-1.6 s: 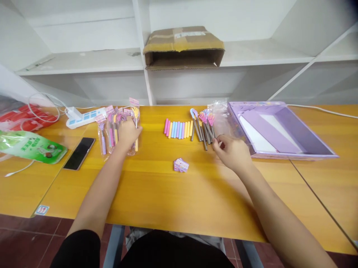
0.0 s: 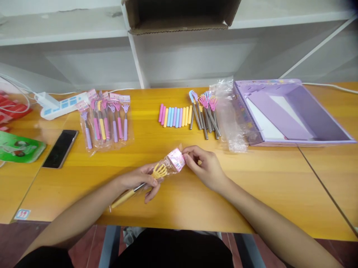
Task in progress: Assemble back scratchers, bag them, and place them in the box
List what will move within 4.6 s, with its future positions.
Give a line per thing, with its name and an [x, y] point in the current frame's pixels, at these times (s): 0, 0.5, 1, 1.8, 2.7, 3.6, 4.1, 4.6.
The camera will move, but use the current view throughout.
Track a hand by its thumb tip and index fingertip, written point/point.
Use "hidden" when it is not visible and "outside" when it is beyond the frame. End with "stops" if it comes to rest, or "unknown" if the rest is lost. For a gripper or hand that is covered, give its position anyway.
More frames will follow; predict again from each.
yellow claw back scratcher: [151, 177] [152, 175] [152, 173] [172, 167] [169, 164] [171, 157] [189, 184] [195, 186]
yellow handle grip: [123, 199] [123, 197] [123, 197] [158, 187] [142, 186] [149, 187] [158, 175] [165, 178]
clear plastic bag: [148, 179] [147, 178] [148, 176] [173, 162] [236, 110] [231, 122] [232, 118] [232, 118]
pink paper label: [176, 159] [176, 157] [188, 146] [175, 152] stops
left hand: [159, 185]/[169, 176] [160, 183]/[171, 170] [159, 180]/[166, 171] [161, 202]/[172, 194] [162, 176]/[163, 181] [163, 178]/[173, 172] [164, 176]/[165, 180] [166, 179]/[163, 179]
right hand: [183, 156]/[182, 157] [183, 156]/[184, 157] [195, 144]/[194, 150] [194, 136]/[187, 144] [226, 80]/[239, 70] [213, 100]/[221, 88] [162, 191]/[179, 193] [174, 178]/[189, 186]

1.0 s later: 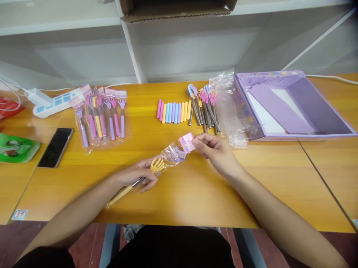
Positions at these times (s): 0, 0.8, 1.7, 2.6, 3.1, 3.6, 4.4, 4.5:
yellow claw back scratcher: [150, 171] [171, 164] [167, 161] [169, 154] [188, 181] [194, 183] [195, 179] [195, 179]
yellow handle grip: [120, 196] [156, 185] [141, 184] [148, 185] [157, 172] [163, 175] stops
clear plastic bag: [147, 174] [172, 159] [236, 104] [231, 117] [232, 113] stops
pink paper label: [187, 143] [174, 149] stops
left hand: [157, 178]/[165, 168] [160, 201]/[171, 192] [160, 174]/[161, 178] [162, 176]/[172, 169] [163, 174]/[164, 177] [165, 177]/[162, 177] [164, 173]/[159, 178] [160, 172]/[156, 178]
right hand: [194, 140]/[193, 146] [193, 132]/[186, 140] [226, 73]/[240, 62] [213, 94]/[221, 82] [161, 189]/[178, 191] [173, 175]/[188, 184] [171, 169]/[184, 185] [171, 168]/[185, 186]

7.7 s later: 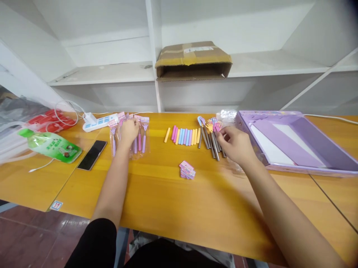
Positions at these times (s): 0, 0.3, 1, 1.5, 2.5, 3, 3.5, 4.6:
purple claw back scratcher: [145, 130] [145, 131] [155, 138] [172, 177] [164, 180] [183, 181] [190, 176] [195, 196]
purple handle grip: [144, 144] [143, 146] [146, 153] [150, 199] [146, 200] [164, 200] [173, 185] [172, 188]
clear plastic bag: [144, 138] [144, 138] [150, 147] [164, 184] [160, 186] [189, 171] [261, 115] [227, 140]
pink paper label: [145, 120] [145, 120] [163, 128] [188, 166] [194, 166] [185, 165] stops
left hand: [136, 124]/[139, 126] [146, 133]/[141, 125] [156, 140]/[156, 134] [180, 179]/[181, 176] [177, 184]/[179, 173] [179, 197]/[180, 192] [180, 190]/[176, 197] [172, 192]/[171, 191]
right hand: [218, 135]/[220, 139] [215, 158]/[218, 165] [217, 164]/[220, 171] [197, 180]/[188, 167] [199, 165]/[199, 170] [205, 154]/[203, 163] [316, 76]/[296, 89] [172, 188]/[181, 196]

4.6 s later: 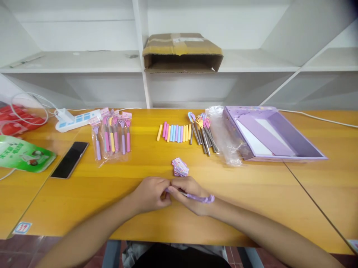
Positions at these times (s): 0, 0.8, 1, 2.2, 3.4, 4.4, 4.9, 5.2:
purple claw back scratcher: [191, 197] [204, 205] [254, 196] [206, 126] stops
purple handle grip: [167, 191] [172, 191] [152, 162] [159, 130] stops
pink claw back scratcher: [128, 127] [128, 127] [128, 127] [127, 128] [163, 186] [158, 178] [180, 178] [199, 168]
pink handle grip: [128, 142] [128, 142] [128, 142] [128, 146] [138, 207] [138, 206] [167, 195] [173, 186]
clear plastic bag: [128, 135] [128, 135] [128, 135] [127, 137] [159, 190] [153, 185] [178, 179] [223, 140]
pink paper label: [127, 115] [127, 115] [127, 115] [126, 116] [183, 166] [183, 167] [196, 169] [196, 169]
left hand: [167, 194]/[165, 194] [167, 190]/[164, 191] [150, 166]/[148, 167] [129, 128]/[130, 129] [165, 201]/[175, 176] [163, 194]/[170, 183] [172, 209]/[177, 201] [170, 203]/[177, 198]
right hand: [167, 191]/[177, 199] [185, 193]/[200, 206] [228, 180]/[241, 199] [212, 124]/[215, 129] [191, 169]/[184, 166] [177, 177]/[180, 161] [196, 160]/[189, 167] [252, 120]/[241, 131]

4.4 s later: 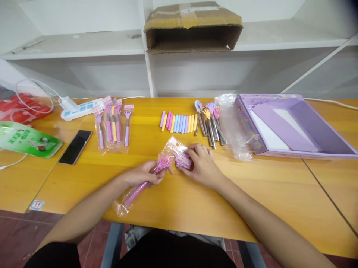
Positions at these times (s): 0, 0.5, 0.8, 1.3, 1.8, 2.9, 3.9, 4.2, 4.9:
pink claw back scratcher: [157, 168] [180, 169] [201, 160] [189, 162] [189, 167] [208, 161] [237, 228] [239, 243] [217, 233]
pink handle grip: [135, 194] [164, 186] [172, 177] [212, 158] [212, 158] [200, 179] [192, 222] [197, 221] [183, 221]
clear plastic bag: [152, 175] [176, 170] [230, 129] [229, 91] hidden [241, 125] stops
pink paper label: [185, 159] [201, 161] stops
left hand: [162, 184]/[170, 173] [170, 199]/[176, 191] [168, 193]/[176, 188] [183, 192]/[180, 160] [191, 175]/[190, 165] [185, 171]/[181, 153] [187, 221]/[175, 223] [188, 218]/[186, 218] [169, 210]/[169, 220]
right hand: [179, 168]/[182, 152] [198, 151]/[190, 158] [272, 104]/[255, 118] [233, 101]/[223, 121] unknown

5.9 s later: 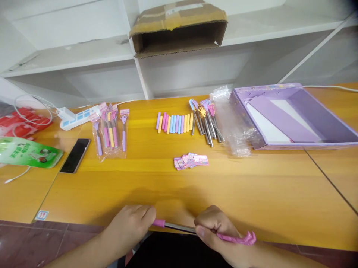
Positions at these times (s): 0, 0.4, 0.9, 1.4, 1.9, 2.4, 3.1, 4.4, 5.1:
pink claw back scratcher: [218, 236] [303, 165] [214, 114] [209, 115] stops
pink handle grip: [157, 223] [135, 148] [156, 122] stops
purple claw back scratcher: [124, 129] [124, 129] [124, 129] [123, 137] [126, 141] [145, 185] [146, 189] [170, 187] [163, 181]
clear plastic bag: [124, 133] [124, 133] [124, 133] [123, 140] [126, 142] [146, 183] [149, 188] [191, 166] [229, 118]
pink paper label: [125, 112] [125, 112] [125, 112] [127, 115] [129, 117] [169, 152] [178, 164] [183, 161] [183, 161]
left hand: [143, 214]/[150, 222] [135, 153]/[136, 152] [154, 125]/[153, 121] [128, 117]/[130, 116] [134, 128]/[130, 118] [161, 181]/[167, 154] [163, 192]/[175, 176] [167, 200]/[174, 201] [159, 198]/[158, 198]
right hand: [195, 227]/[215, 237] [268, 153]/[280, 171] [211, 113]/[216, 115] [208, 111]/[211, 118] [198, 111]/[202, 117] [180, 169]/[169, 156] [185, 161]/[186, 166] [218, 141]/[215, 147] [224, 91]/[229, 95]

